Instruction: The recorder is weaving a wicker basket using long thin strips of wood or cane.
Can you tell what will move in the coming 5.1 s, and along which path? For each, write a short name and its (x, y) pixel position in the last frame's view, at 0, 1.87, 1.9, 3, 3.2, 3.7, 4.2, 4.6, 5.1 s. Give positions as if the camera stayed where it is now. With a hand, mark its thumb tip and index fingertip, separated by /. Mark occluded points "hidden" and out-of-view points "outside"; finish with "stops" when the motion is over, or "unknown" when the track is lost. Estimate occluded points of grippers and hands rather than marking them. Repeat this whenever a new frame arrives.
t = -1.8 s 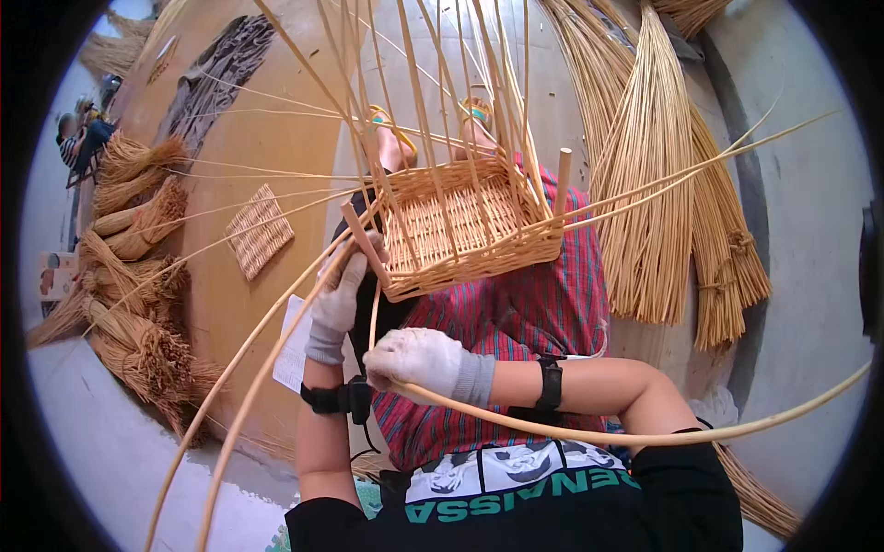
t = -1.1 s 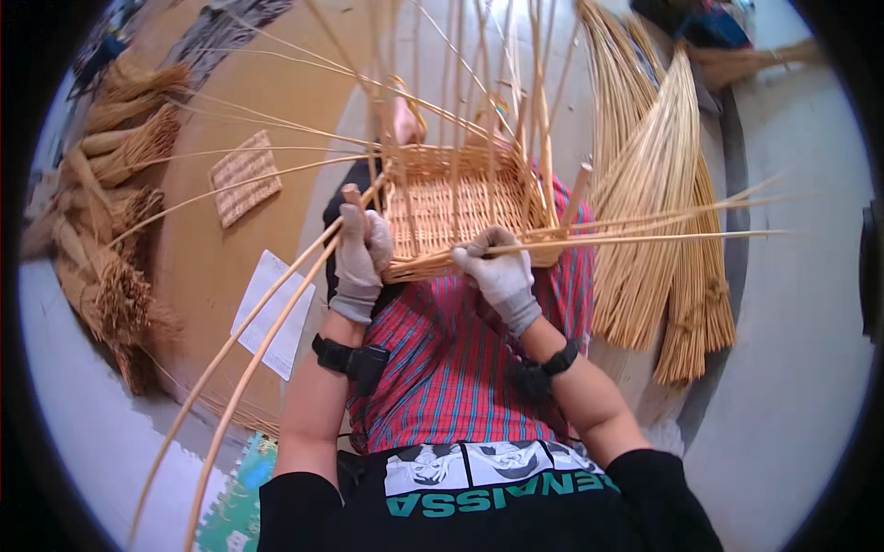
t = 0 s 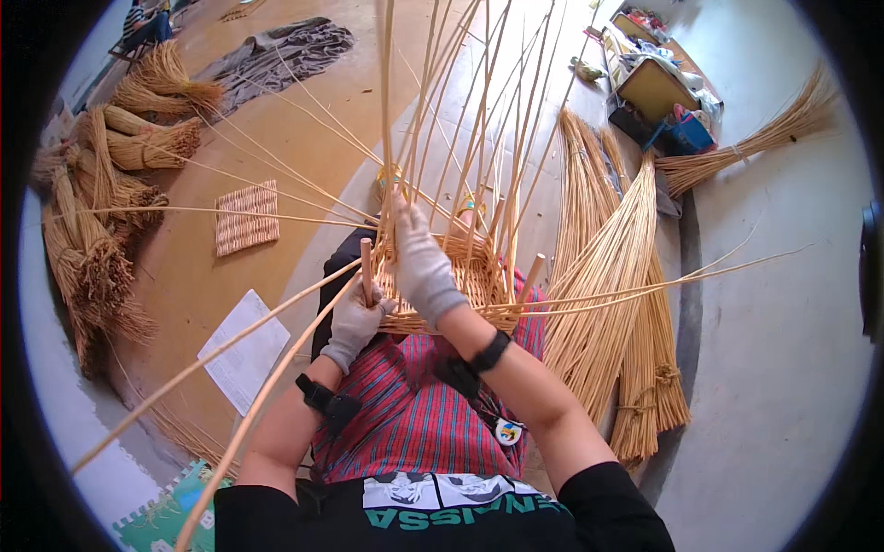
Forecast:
unfinished rectangular wicker basket: (453, 280) (441, 284) (442, 284) (440, 286) (436, 288) (427, 283) (435, 288) (429, 285) (461, 289)
long thin wicker strip: (580, 301) (592, 300) (590, 300) (593, 303) (602, 291) hidden hidden hidden hidden
left hand: (395, 303)/(379, 295) (436, 300)/(431, 309) (435, 300)/(429, 310) (447, 283)/(433, 276) (449, 271)/(431, 259) (483, 292)/(478, 301) (328, 265)/(323, 250) (333, 286)/(332, 270) (477, 402)/(472, 411)
right hand: (404, 247)/(395, 193) (519, 294)/(529, 290) (515, 287)/(527, 281) (526, 299)/(522, 296) (523, 294)/(522, 292) (515, 223)/(528, 211) (531, 370)/(538, 365) (556, 400)/(562, 402) (482, 397)/(473, 382)

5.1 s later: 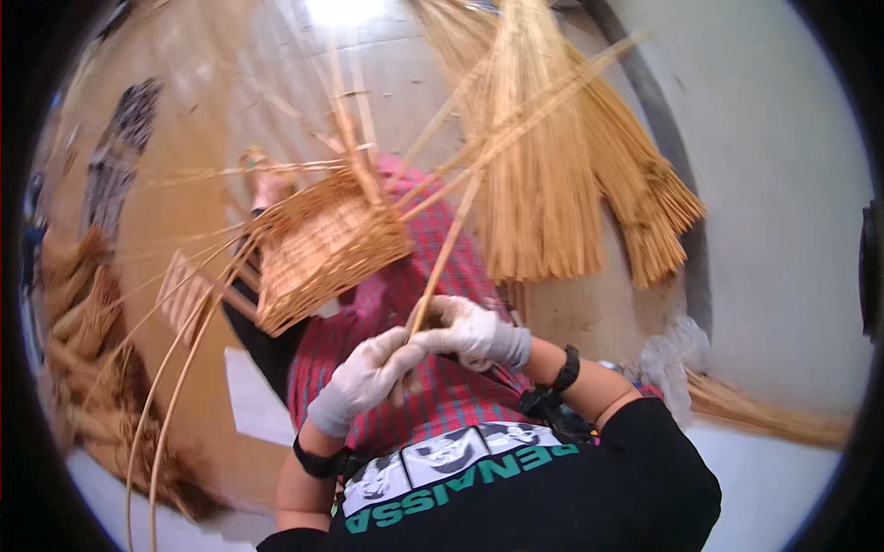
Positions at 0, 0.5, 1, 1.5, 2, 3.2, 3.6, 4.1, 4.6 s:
unfinished rectangular wicker basket: (329, 248) (307, 257) (316, 248) (337, 238) (328, 243) stops
long thin wicker strip: (463, 214) (436, 229) (448, 232) (464, 180) (473, 184) (509, 107) hidden hidden hidden
left hand: (416, 355)/(422, 361) (286, 318)/(264, 303) (292, 320)/(276, 303) (321, 279)/(326, 283) (317, 272)/(319, 282) (363, 224)/(341, 202) (301, 258)/(279, 236) (342, 312)/(343, 301) (347, 310)/(350, 295)
right hand: (418, 345)/(408, 328) (406, 244)/(410, 234) (418, 240)/(421, 235) (365, 219)/(362, 204) (412, 217)/(403, 206) (428, 188)/(428, 176) (518, 214)/(513, 212) (540, 224)/(543, 226) (541, 221)/(544, 222)

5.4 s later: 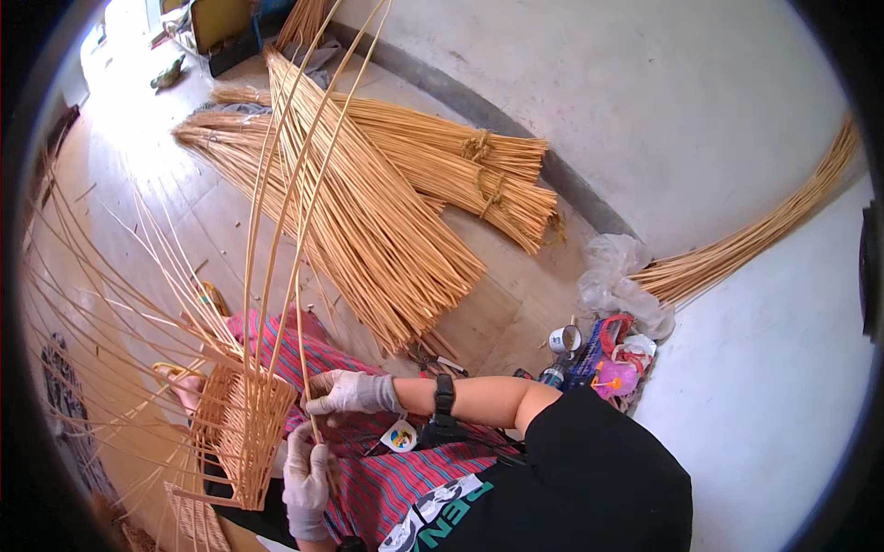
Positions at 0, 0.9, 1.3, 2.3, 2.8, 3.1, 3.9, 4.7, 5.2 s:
long thin wicker strip: (298, 283) (302, 290) (306, 313) (311, 330) (306, 335) (301, 347) (296, 391) outside outside
left hand: (320, 446)/(317, 427) (323, 442)/(336, 436) (328, 440)/(343, 432) (335, 427)/(345, 418) (340, 413)/(343, 408) (330, 413)/(336, 409) (337, 477)/(325, 453) outside/(389, 544) outside
right hand: (301, 405)/(298, 402) (313, 401)/(312, 405) (324, 390)/(317, 397) (327, 376)/(322, 379) (434, 168)/(439, 175) (446, 157)/(456, 161) (334, 354)/(325, 360) outside outside

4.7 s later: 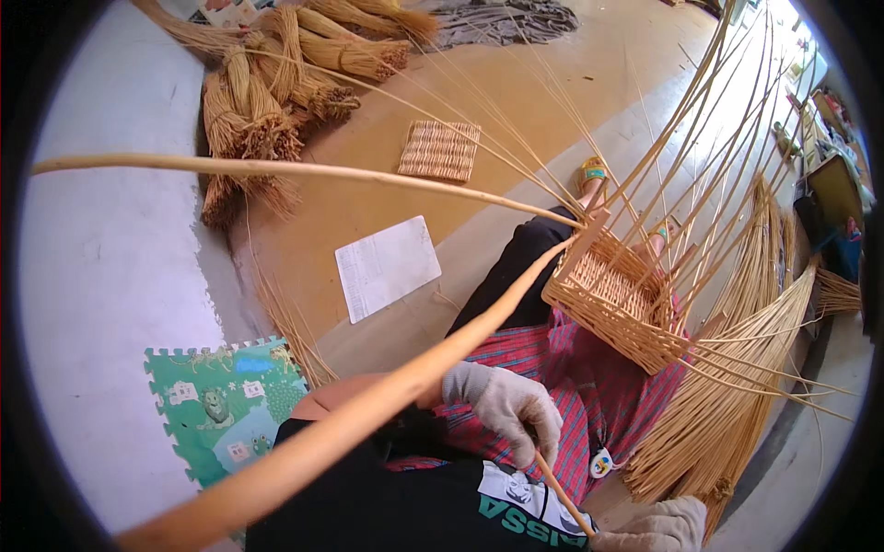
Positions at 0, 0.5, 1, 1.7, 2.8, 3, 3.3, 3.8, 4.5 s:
long thin wicker strip: (580, 517) (579, 513) (702, 498) (680, 379) (671, 379) (670, 381) (667, 379) (656, 378) (674, 381)
left hand: (521, 475)/(551, 471) (537, 498)/(570, 492) (543, 397)/(566, 391) (539, 350)/(551, 340) (536, 319)/(546, 323) (535, 316)/(546, 322) (534, 315)/(546, 323) (364, 114)/(366, 118) (546, 335)/(558, 317)
right hand: (581, 498)/(583, 511) (616, 522)/(638, 527) (685, 479)/(658, 457) (628, 347)/(621, 345) (628, 351)/(619, 349) (629, 351)/(614, 353) stops

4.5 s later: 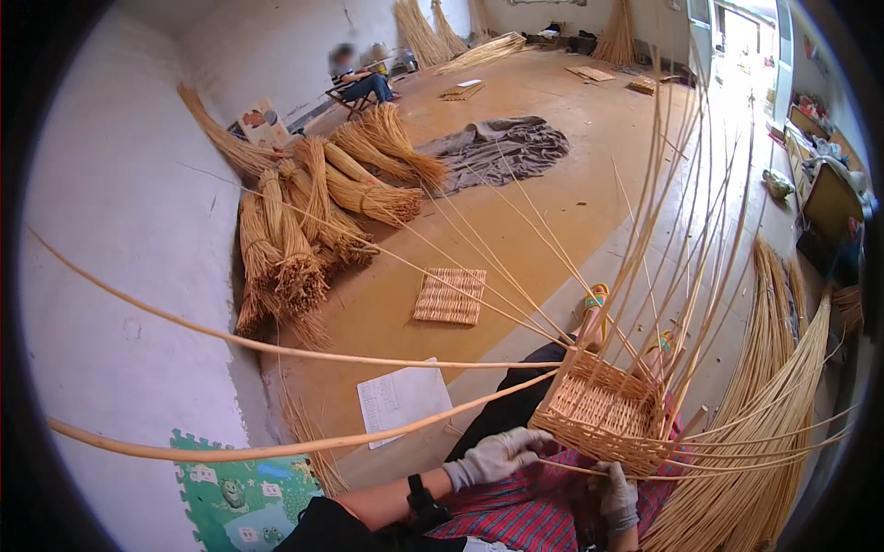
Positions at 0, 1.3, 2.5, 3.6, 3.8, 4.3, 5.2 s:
long thin wicker strip: (670, 477) (672, 478) (684, 496) (681, 491) (681, 491) (680, 491) outside
left hand: (533, 456)/(546, 441) (533, 451)/(542, 441) (428, 240)/(402, 212) (523, 406)/(535, 404) (523, 407)/(535, 405) (541, 425)/(548, 401) (494, 394)/(488, 368)
right hand: (618, 462)/(602, 468) (614, 464)/(603, 467) (673, 482)/(657, 490) (662, 480)/(647, 480) (662, 479)/(647, 481) (662, 479)/(646, 481) (501, 492)/(503, 454)

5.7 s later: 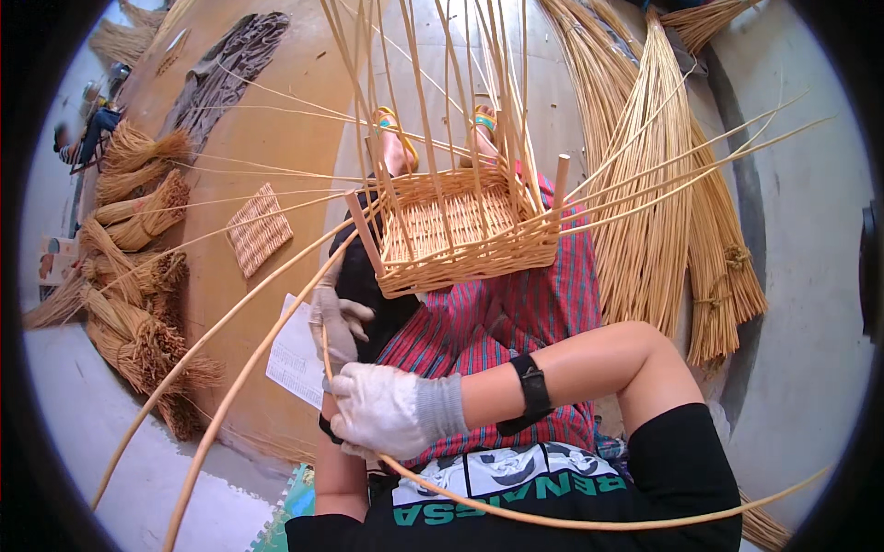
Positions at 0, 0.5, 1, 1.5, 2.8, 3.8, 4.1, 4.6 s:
unfinished rectangular wicker basket: (464, 232) (465, 229) (465, 231) (459, 229) (444, 228) (453, 230) (454, 234) (456, 226)
long thin wicker strip: (546, 522) (552, 491) (572, 434) (605, 223) (593, 235) (597, 200) (605, 193) (608, 159)
left hand: (326, 286)/(332, 269) (386, 288)/(389, 258) (343, 227)/(372, 258) (345, 237)/(385, 254) (369, 274)/(357, 250) (409, 269)/(394, 262) (403, 259)/(392, 263) (419, 250)/(391, 268)
right hand: (366, 443)/(367, 425) (402, 408)/(406, 395) (442, 368)/(451, 365) (482, 255)/(493, 244) (696, 309)/(701, 313) (456, 211)/(455, 191) (358, 185)/(338, 123) (513, 240)/(506, 240)

